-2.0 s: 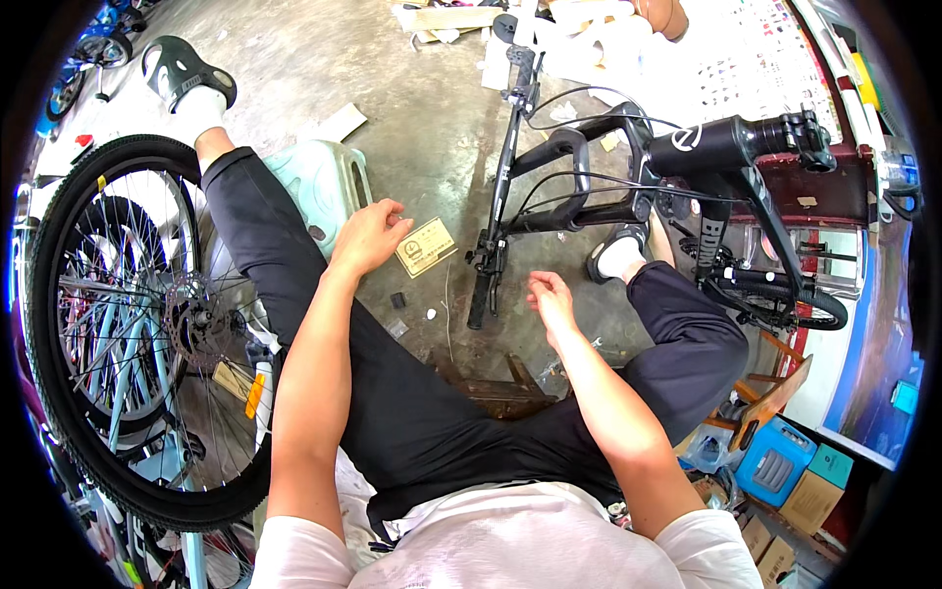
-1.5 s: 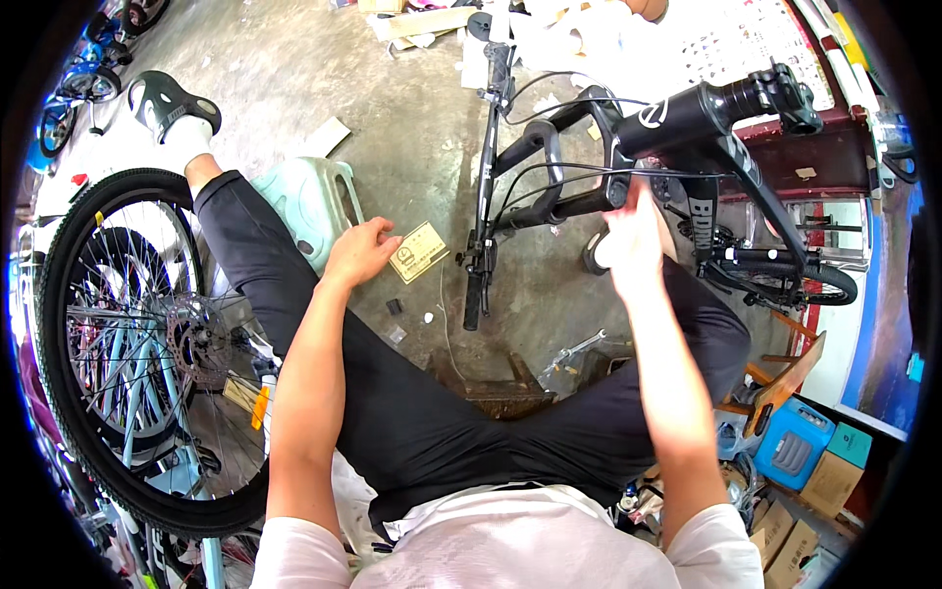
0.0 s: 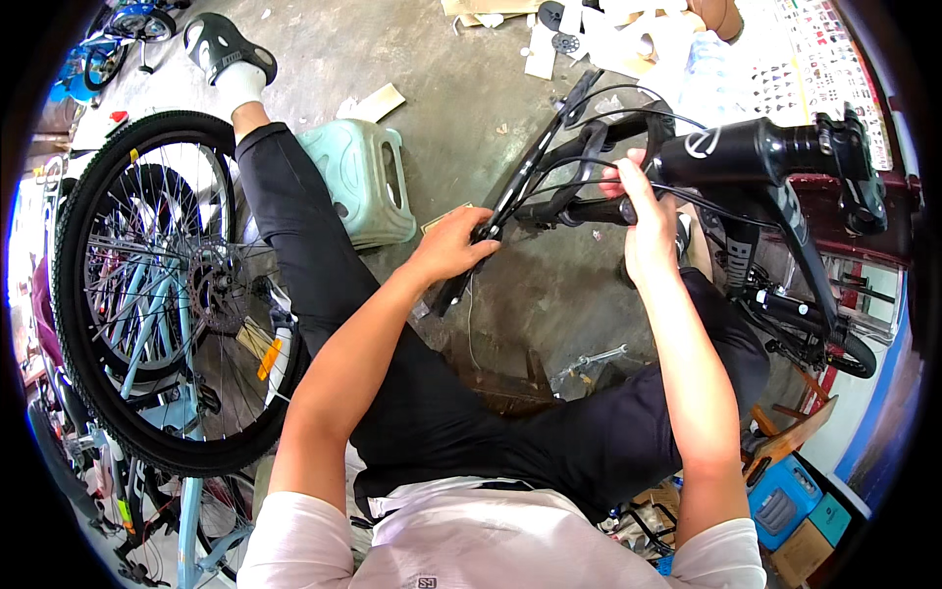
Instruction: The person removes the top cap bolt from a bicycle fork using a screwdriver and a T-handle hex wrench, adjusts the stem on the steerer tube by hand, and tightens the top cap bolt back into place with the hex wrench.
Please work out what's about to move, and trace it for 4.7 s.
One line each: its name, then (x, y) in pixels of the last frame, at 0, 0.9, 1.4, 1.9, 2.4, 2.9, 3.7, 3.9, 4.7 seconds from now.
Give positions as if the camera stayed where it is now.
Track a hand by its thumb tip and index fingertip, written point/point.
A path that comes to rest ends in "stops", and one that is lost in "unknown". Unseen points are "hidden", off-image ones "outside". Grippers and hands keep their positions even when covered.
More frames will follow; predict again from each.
black handlebar with brake levers: (525, 174) (529, 178) (530, 175) (529, 180) (523, 183) (526, 184) (526, 179) (531, 169) (516, 211)
left hand: (493, 243)/(487, 212) (505, 297)/(479, 288) (517, 293)/(489, 284) (495, 298)/(482, 296) (489, 292)/(468, 293) (523, 284)/(496, 282) (523, 299)/(488, 301) (521, 296)/(484, 290) (637, 192)/(622, 141)
right hand: (626, 165)/(625, 153) (635, 165)/(632, 153) (633, 166)/(627, 150) (631, 164)/(629, 153) (625, 158)/(621, 153) (629, 157)/(623, 147) (622, 156)/(619, 151) (629, 155)/(623, 149) (842, 104)/(828, 129)

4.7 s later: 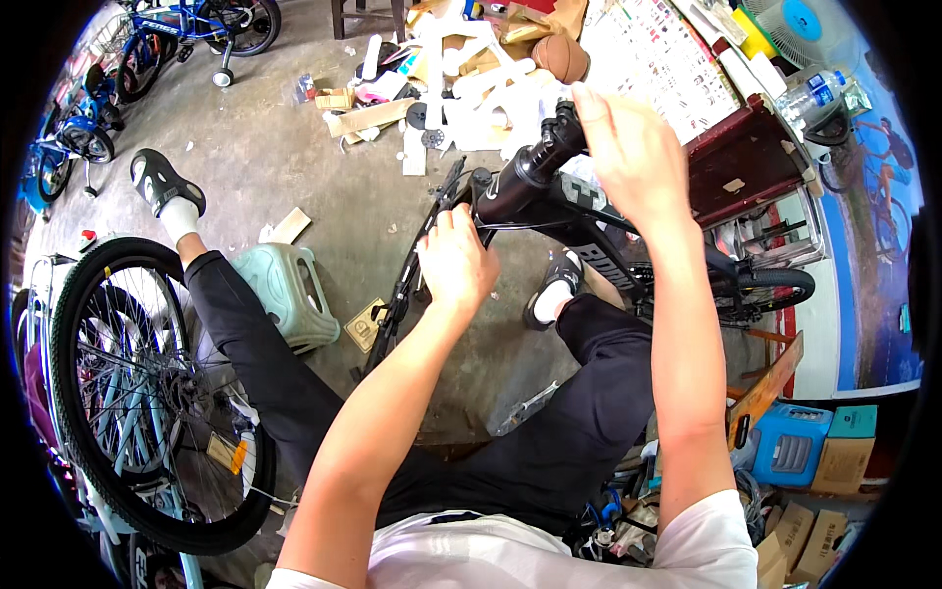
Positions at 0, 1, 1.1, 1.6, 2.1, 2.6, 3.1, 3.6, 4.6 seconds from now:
black bicycle frame with fork and stem: (542, 199) (506, 184) (493, 187) (469, 167) (469, 163) (468, 163) (467, 163) (501, 193) (554, 201)
black and yellow screwdriver: hidden hidden hidden (610, 421) (636, 406) (571, 377) (570, 377) hidden hidden
black and yellow T-handle hex wrench: hidden hidden hidden hidden hidden hidden (597, 409) (670, 354) (485, 299)
left hand: (490, 243)/(465, 208) (457, 228)/(441, 212) (455, 223)/(438, 205) (440, 216)/(423, 198) (439, 215)/(422, 194) (441, 216)/(426, 197) (438, 217)/(422, 199) (452, 235)/(431, 212) (513, 394)/(473, 313)
right hand: (581, 95)/(593, 119) (686, 356)/(690, 349) (662, 405)/(658, 402) (591, 424)/(572, 426) (602, 418)/(594, 422) (544, 374)/(539, 379) (591, 403)/(604, 409) (629, 374)/(650, 371) (625, 138)/(647, 114)

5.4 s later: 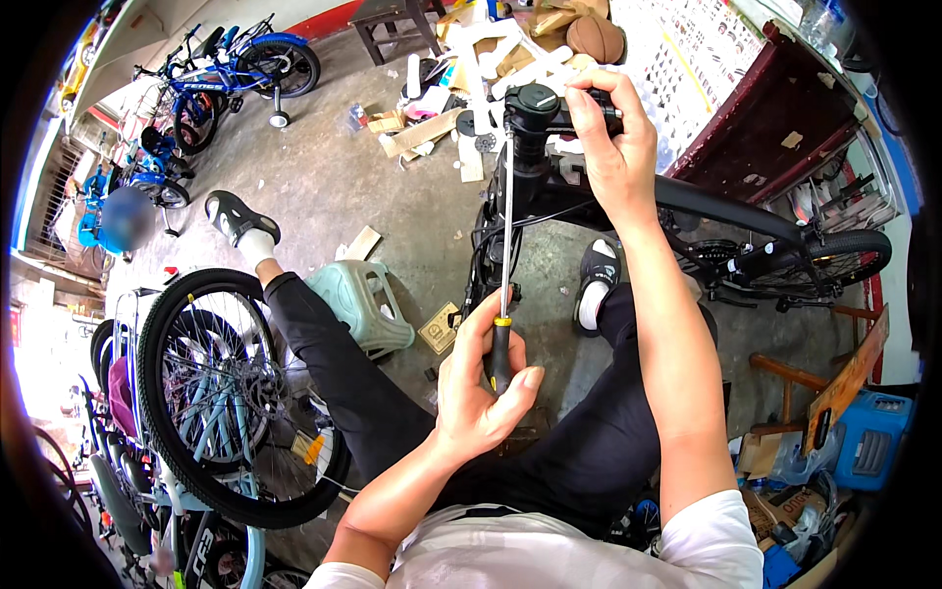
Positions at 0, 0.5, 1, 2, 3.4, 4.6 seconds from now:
black and yellow T-handle hex wrench: (505, 280) (503, 284) (505, 282) (483, 299) (420, 53) (480, 37)
left hand: (536, 372)/(495, 293) (530, 350)/(492, 279) (558, 356)/(494, 281) (454, 376)/(462, 308) (397, 6)/(403, 0) outside
right hand: (568, 94)/(574, 90) (571, 94)/(574, 90) (568, 95)/(571, 91) (569, 109)/(577, 98) (572, 134)/(571, 118) (573, 137)/(573, 119)

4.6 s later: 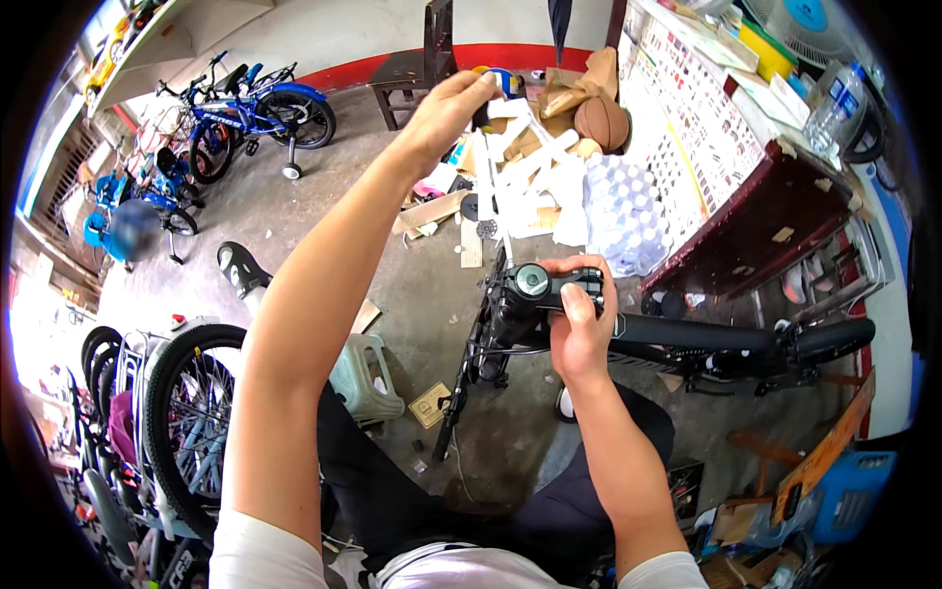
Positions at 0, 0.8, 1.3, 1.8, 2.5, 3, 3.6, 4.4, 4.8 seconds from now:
black and yellow T-handle hex wrench: (489, 159) (522, 177) (515, 161) (521, 168) (512, 150) (499, 161) (496, 161) (487, 166) (491, 178)
left hand: (493, 79)/(502, 92) (510, 105)/(525, 110) (502, 83)/(513, 106) (533, 117)/(506, 107) (523, 71)/(525, 76) (530, 122)/(503, 123) (514, 113)/(508, 113) (486, 166)/(502, 165) (488, 163)/(505, 175)
right hand: (560, 289)/(564, 266) (584, 284)/(574, 264) (577, 284)/(571, 267) (575, 274)/(564, 264) (565, 275)/(561, 265) (555, 270)/(556, 261) (560, 270)/(559, 258) (574, 265)/(564, 252) (578, 266)/(566, 252)

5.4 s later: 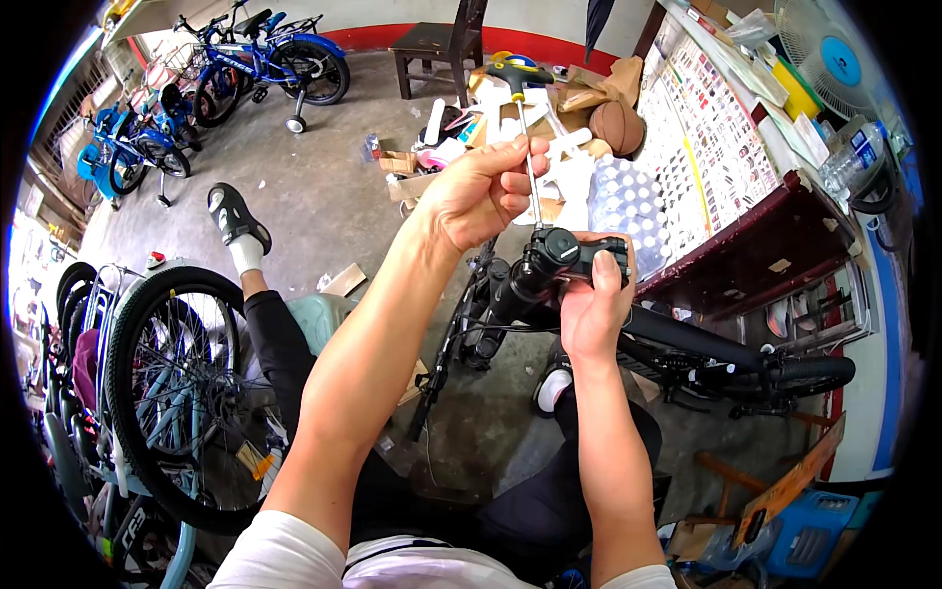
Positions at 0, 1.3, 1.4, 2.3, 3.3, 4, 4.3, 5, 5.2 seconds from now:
black and yellow T-handle hex wrench: (525, 135) (530, 150) (530, 151) (537, 146) (521, 146) (514, 140) (514, 139) (507, 146) (533, 155)
left hand: (526, 137)/(535, 151) (499, 129)/(537, 125) (498, 128)/(536, 123) (528, 96)/(529, 109) (503, 95)/(527, 103) (485, 81)/(532, 92) (494, 80)/(536, 78) (534, 97)/(522, 100) (567, 97)/(545, 90)
right hand: (605, 253)/(589, 239) (606, 257)/(588, 239) (607, 258)/(588, 240) (598, 263)/(592, 243) (605, 258)/(587, 245) (601, 259)/(586, 243) (605, 259)/(588, 242) (592, 254)/(585, 239) (646, 198)/(615, 202)

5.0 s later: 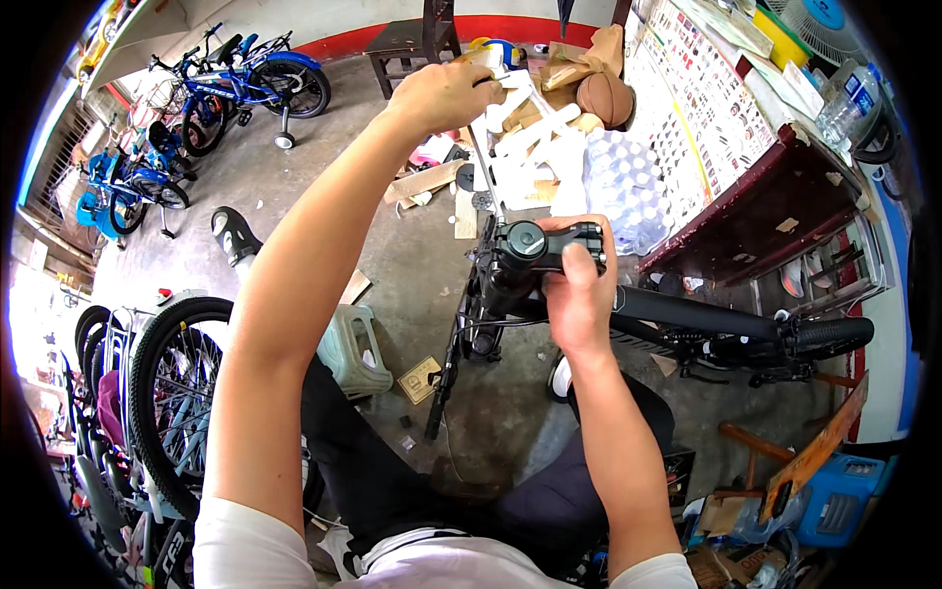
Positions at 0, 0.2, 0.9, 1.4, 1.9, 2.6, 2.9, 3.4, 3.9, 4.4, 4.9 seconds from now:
black and yellow T-handle hex wrench: (477, 140) (503, 146) (501, 123) (503, 120) (524, 129) (513, 133) (497, 136) (496, 132) (429, 239) (379, 390) (382, 382)
small metal bolt: hidden hidden hidden hidden hidden hidden (531, 222) (519, 215) (519, 198) (642, 360) (501, 407)
left hand: (495, 86)/(486, 91) (528, 81)/(507, 76) (426, 101)/(425, 99) (454, 76)/(519, 82) (518, 72)/(500, 34) (490, 115)/(514, 118) (490, 100)/(497, 118) (494, 112)/(510, 117) (414, 207)/(433, 205) (377, 395)/(390, 395) (380, 384)/(393, 384)
right hand: (567, 245)/(560, 228) (619, 178)/(589, 185) (486, 127)/(503, 153) (486, 127)/(491, 163) (512, 135)/(515, 152) (501, 121)/(503, 158) (519, 196)/(550, 225) (506, 208)/(529, 224) (506, 180)/(517, 208) (654, 362)/(652, 337) (501, 408)/(501, 402)

